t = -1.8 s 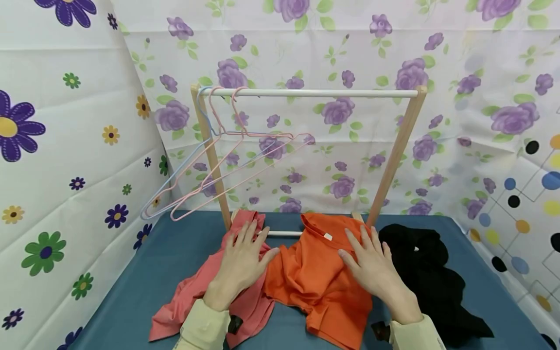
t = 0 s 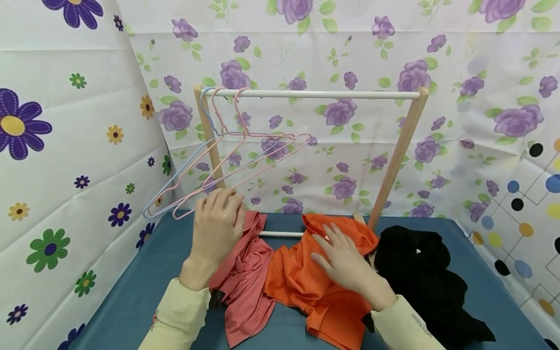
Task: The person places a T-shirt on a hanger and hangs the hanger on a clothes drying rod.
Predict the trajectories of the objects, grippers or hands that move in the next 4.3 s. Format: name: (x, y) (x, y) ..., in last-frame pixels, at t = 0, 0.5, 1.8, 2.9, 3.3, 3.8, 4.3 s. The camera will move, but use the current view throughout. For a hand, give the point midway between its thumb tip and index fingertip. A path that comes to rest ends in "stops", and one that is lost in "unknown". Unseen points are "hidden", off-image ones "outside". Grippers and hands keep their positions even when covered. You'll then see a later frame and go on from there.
pink wire hanger: (245, 136) (245, 136) (246, 136) (242, 131) (235, 134) (232, 147) (238, 160)
coral pink T-shirt: (242, 277) (242, 277) (242, 277) (242, 277) (242, 277) (230, 269) (231, 268)
left hand: (240, 200) (211, 180) (214, 185) (209, 184) (203, 191) (198, 202) (199, 211)
right hand: (308, 244) (285, 249) (259, 231) (256, 211) (253, 211) (253, 213) (250, 216)

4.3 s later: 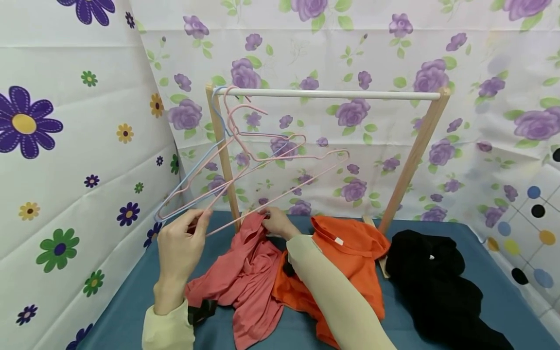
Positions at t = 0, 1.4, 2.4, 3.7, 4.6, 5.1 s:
pink wire hanger: (249, 160) (245, 176) (246, 177) (260, 190) (244, 190) (244, 193)
coral pink T-shirt: (248, 276) (245, 273) (255, 265) (264, 265) stops
left hand: (209, 213) (194, 223) (192, 224) (202, 226) (188, 229) (188, 230)
right hand: (258, 217) (288, 211) (330, 207) (352, 209) (350, 214) (353, 217)

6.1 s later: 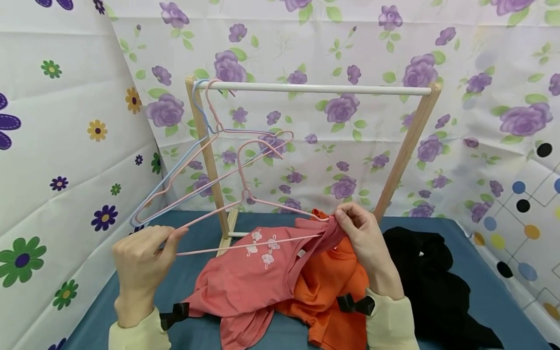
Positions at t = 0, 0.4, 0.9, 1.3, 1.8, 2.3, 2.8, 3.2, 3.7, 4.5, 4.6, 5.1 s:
pink wire hanger: (246, 197) (244, 193) (241, 194) (248, 197) (250, 195) (266, 194) (268, 194) (272, 195) (278, 195) (289, 197) (292, 198) (296, 199)
coral pink T-shirt: (254, 274) (253, 274) (254, 276) (256, 276) (255, 275) (257, 276) (257, 276) (257, 276) (261, 276) (266, 277) stops
left hand: (180, 235) (177, 233) (177, 236) (183, 235) (187, 237) (201, 237) (204, 238) (207, 239) (213, 237) (226, 239) (229, 238) (236, 238)
right hand: (329, 213) (324, 220) (322, 224) (317, 227) (317, 224) (320, 219) (319, 218) (317, 217) (318, 216) (313, 214) stops

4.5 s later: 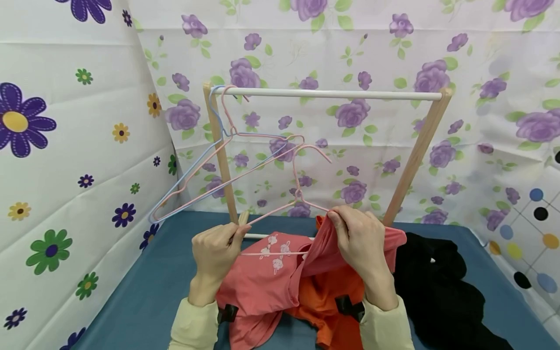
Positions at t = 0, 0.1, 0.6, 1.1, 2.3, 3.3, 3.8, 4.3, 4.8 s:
pink wire hanger: (299, 198) (302, 200) (306, 201) (315, 209) (329, 217) (341, 214) (348, 213) (352, 214) (353, 214)
coral pink T-shirt: (276, 275) (277, 276) (279, 276) (283, 276) (287, 274) (296, 264) (296, 263) (287, 261) (285, 259)
left hand: (238, 237) (241, 236) (248, 237) (256, 240) (272, 240) (295, 291) (272, 276) (250, 256) (236, 251)
right hand: (323, 215) (323, 214) (321, 214) (315, 215) (318, 217) (325, 214) (336, 213) stops

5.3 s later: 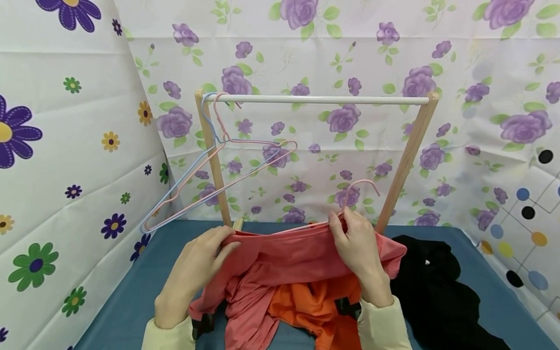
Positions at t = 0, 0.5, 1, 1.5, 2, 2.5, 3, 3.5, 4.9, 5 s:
pink wire hanger: (341, 219) (332, 220) (329, 221) (326, 222) (321, 223) (317, 225) (318, 225) (306, 217) (294, 208) (294, 209)
coral pink T-shirt: (280, 262) (280, 268) (281, 269) (282, 270) (283, 273) (283, 276) (284, 275) (284, 271) (286, 263) (285, 263)
left hand: (237, 241) (247, 236) (247, 234) (250, 244) (254, 246) (256, 248) (257, 248) (247, 244) (236, 242) (235, 243)
right hand: (329, 220) (318, 223) (314, 225) (312, 226) (309, 227) (305, 230) (307, 232) (321, 228) (346, 225) (346, 225)

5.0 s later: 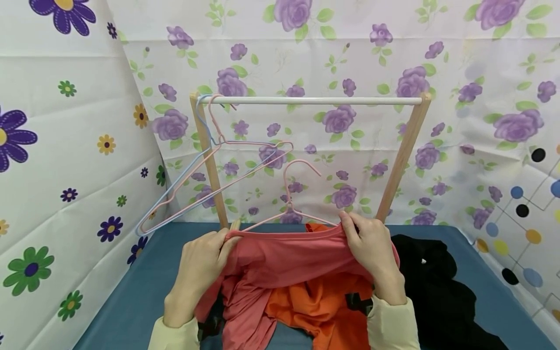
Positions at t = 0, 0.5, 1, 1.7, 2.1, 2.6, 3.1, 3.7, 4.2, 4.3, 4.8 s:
pink wire hanger: (290, 209) (290, 208) (285, 206) (281, 204) (279, 205) (281, 205) (280, 206) (267, 193) (244, 161) (241, 153) (236, 135)
coral pink T-shirt: (282, 263) (282, 263) (280, 261) (277, 261) (277, 261) (278, 261) (277, 261) (270, 255) (256, 240) (253, 235) (252, 219)
left hand: (232, 244) (231, 245) (227, 244) (222, 243) (222, 244) (222, 244) (223, 244) (211, 238) (190, 215) (189, 210) (193, 188)
right hand: (342, 225) (341, 225) (353, 216) (384, 194) (381, 193) (376, 203) stops

